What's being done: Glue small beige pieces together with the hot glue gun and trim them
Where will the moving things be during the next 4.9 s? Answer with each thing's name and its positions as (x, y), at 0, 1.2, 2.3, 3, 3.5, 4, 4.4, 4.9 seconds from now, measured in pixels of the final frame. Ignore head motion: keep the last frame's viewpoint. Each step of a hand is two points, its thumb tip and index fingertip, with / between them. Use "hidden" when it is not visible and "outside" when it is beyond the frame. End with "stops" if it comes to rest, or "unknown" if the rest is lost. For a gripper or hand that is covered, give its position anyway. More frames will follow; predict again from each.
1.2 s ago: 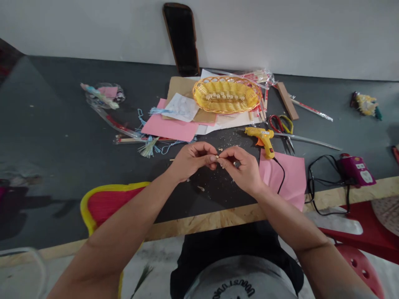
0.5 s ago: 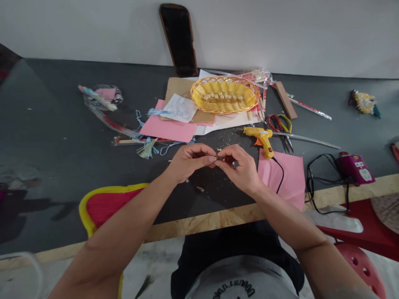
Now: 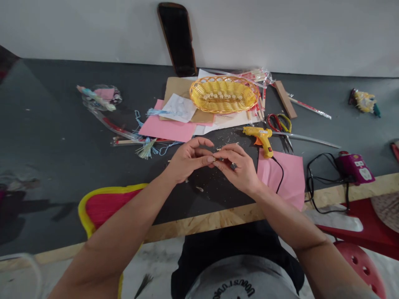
yellow hot glue gun: (261, 136) (261, 136) (261, 136) (261, 136) (263, 136) (262, 134) (269, 143) (260, 163)
small beige glued piece: (214, 158) (214, 159) (210, 156) (209, 157) (204, 144) (217, 173) (215, 167) (210, 168)
left hand: (215, 159)/(212, 147) (216, 160)/(217, 158) (210, 155)/(212, 155) (212, 157)/(211, 158) (206, 145)/(207, 147) (218, 171)/(218, 174) (217, 168)/(217, 169) (211, 168)/(212, 167)
right hand: (216, 161)/(213, 158) (218, 160)/(212, 159) (225, 156)/(223, 146) (233, 151)/(232, 159) (271, 143)/(274, 139) (267, 146)/(269, 146) (272, 156)/(267, 151) (266, 176)/(253, 178)

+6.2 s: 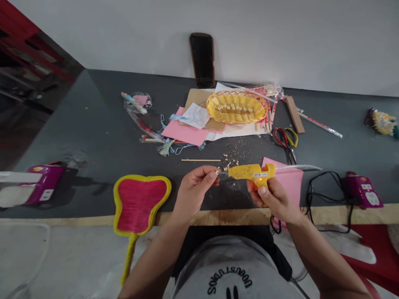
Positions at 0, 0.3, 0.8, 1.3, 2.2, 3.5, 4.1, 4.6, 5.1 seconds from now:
yellow hot glue gun: (257, 176) (257, 176) (258, 176) (266, 171) (274, 161) stops
small beige glued piece: (218, 171) (218, 171) (218, 170) (215, 170) (220, 180) (228, 192) (228, 194) stops
left hand: (218, 172)/(219, 172) (218, 173)/(220, 172) (217, 172)/(220, 172) (213, 171)/(216, 170) (218, 181)/(220, 181) (228, 193)/(227, 197) (228, 195)/(226, 198) (229, 199)/(227, 202) (228, 197)/(229, 196)
right hand: (259, 187)/(251, 190) (259, 187)/(252, 191) (259, 187)/(252, 191) (270, 179)/(260, 180) (243, 161)/(243, 163) (233, 194)/(226, 195) (233, 196)/(228, 197) (233, 199)/(229, 201) (231, 198)/(227, 196)

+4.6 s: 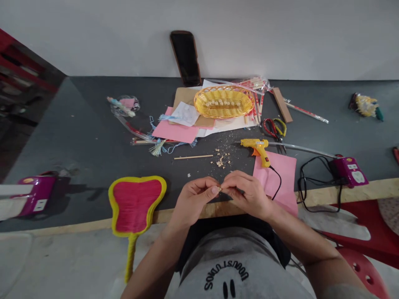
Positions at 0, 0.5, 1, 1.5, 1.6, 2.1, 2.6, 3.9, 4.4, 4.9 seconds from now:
small beige glued piece: (219, 189) (219, 188) (217, 187) (217, 193) (217, 194) (219, 193) (218, 192) (212, 183) (212, 177) (213, 181)
left hand: (220, 189)/(219, 193) (219, 187)/(220, 187) (216, 187)/(218, 187) (220, 194)/(216, 194) (219, 196)/(216, 195) (220, 193)/(218, 194) (219, 193)/(217, 195) (213, 184)/(213, 184) (212, 178)/(213, 178) (214, 181)/(214, 182)
right hand: (224, 188)/(220, 191) (222, 188)/(217, 186) (221, 189)/(216, 186) (219, 196)/(213, 189) (219, 196)/(213, 191) (220, 192)/(217, 192) (220, 191)/(217, 193) (231, 183)/(221, 181) (224, 181)/(221, 176) (233, 172)/(230, 178)

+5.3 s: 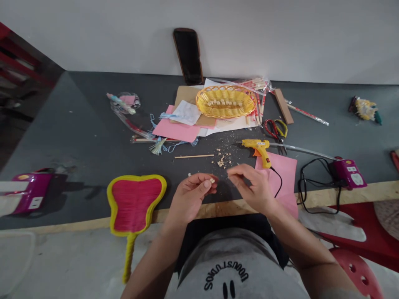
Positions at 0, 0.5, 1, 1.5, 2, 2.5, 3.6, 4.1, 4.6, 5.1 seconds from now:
yellow hot glue gun: (259, 148) (259, 148) (259, 148) (259, 148) (259, 148) (259, 148) (259, 148) (259, 147) (272, 152) (254, 174)
small beige glued piece: (212, 180) (217, 180) (212, 185) (212, 187) (218, 189) (220, 190) (208, 183) (205, 179) (210, 176) (210, 176)
left hand: (212, 181)/(211, 181) (216, 182)/(216, 182) (211, 184)/(213, 188) (213, 186)/(214, 190) (219, 190)/(217, 190) (219, 191)/(218, 189) (209, 185)/(209, 184) (205, 181)/(205, 180) (210, 177)/(209, 177) (212, 178)/(209, 177)
right hand: (234, 175)/(231, 180) (221, 183)/(218, 184) (233, 177)/(226, 178) (235, 172)/(229, 174) (223, 191)/(218, 186) (221, 191)/(217, 189) (242, 170)/(238, 160) (261, 158)/(264, 158) (267, 169)/(267, 159) (255, 191)/(247, 187)

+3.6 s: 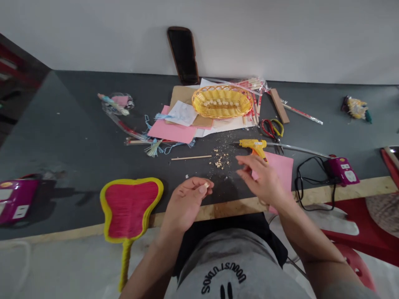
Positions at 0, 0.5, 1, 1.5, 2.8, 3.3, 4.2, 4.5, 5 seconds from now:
yellow hot glue gun: (256, 147) (256, 147) (269, 152) (253, 175) (252, 176) (252, 177) (264, 147) (257, 147) (257, 148)
small beige glued piece: (206, 185) (203, 181) (208, 178) (208, 178) (209, 178) (209, 177) (206, 179) (205, 179) (201, 183)
left hand: (208, 187)/(207, 186) (203, 183)/(203, 183) (209, 179)/(207, 179) (210, 180)/(208, 179) (210, 181)/(209, 180) (211, 180)/(209, 179) (206, 179)/(206, 179) (204, 180)/(204, 181) (202, 185)/(202, 184)
right hand: (240, 170)/(236, 161) (258, 158)/(261, 158) (264, 170)/(264, 160) (253, 192)/(246, 188) (251, 192)/(246, 192) (250, 192)/(246, 190) (264, 154)/(268, 145) (265, 155)/(264, 148) (231, 162)/(227, 163)

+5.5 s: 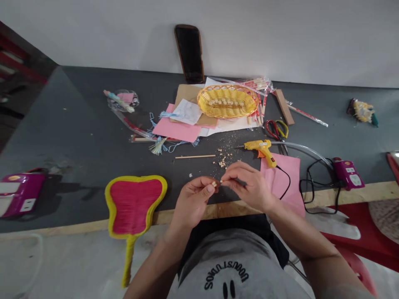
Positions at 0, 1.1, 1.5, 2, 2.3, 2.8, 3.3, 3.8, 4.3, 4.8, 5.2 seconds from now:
yellow hot glue gun: (261, 149) (261, 149) (261, 149) (261, 149) (261, 149) (261, 149) (261, 149) (254, 151) (252, 151) (254, 150) (310, 139)
small beige glued piece: (214, 184) (222, 191) (224, 195) (224, 196) (225, 190) (219, 190) (230, 189) (234, 194) (237, 203) (260, 215) hidden
pink paper sheet: (283, 180) (283, 180) (283, 180) (283, 180) (283, 180) (283, 180) (283, 180) (283, 180) (283, 180) (283, 180) (275, 180)
left hand: (215, 187)/(213, 186) (223, 192)/(220, 193) (226, 197)/(221, 201) (226, 196)/(220, 201) (223, 191)/(225, 191) (221, 190)/(221, 190) (231, 191)/(230, 190) (235, 195)/(234, 194) (238, 205)/(238, 206) (262, 220)/(261, 219) (273, 220)/(271, 219)
right hand: (223, 179)/(221, 181) (227, 193)/(221, 187) (227, 197)/(220, 198) (228, 201)/(218, 196) (226, 194)/(222, 189) (256, 177)/(241, 175) (278, 168)/(280, 158) (263, 177)/(257, 172) (274, 166)/(272, 168) (255, 161)/(260, 165) (313, 154)/(308, 147)

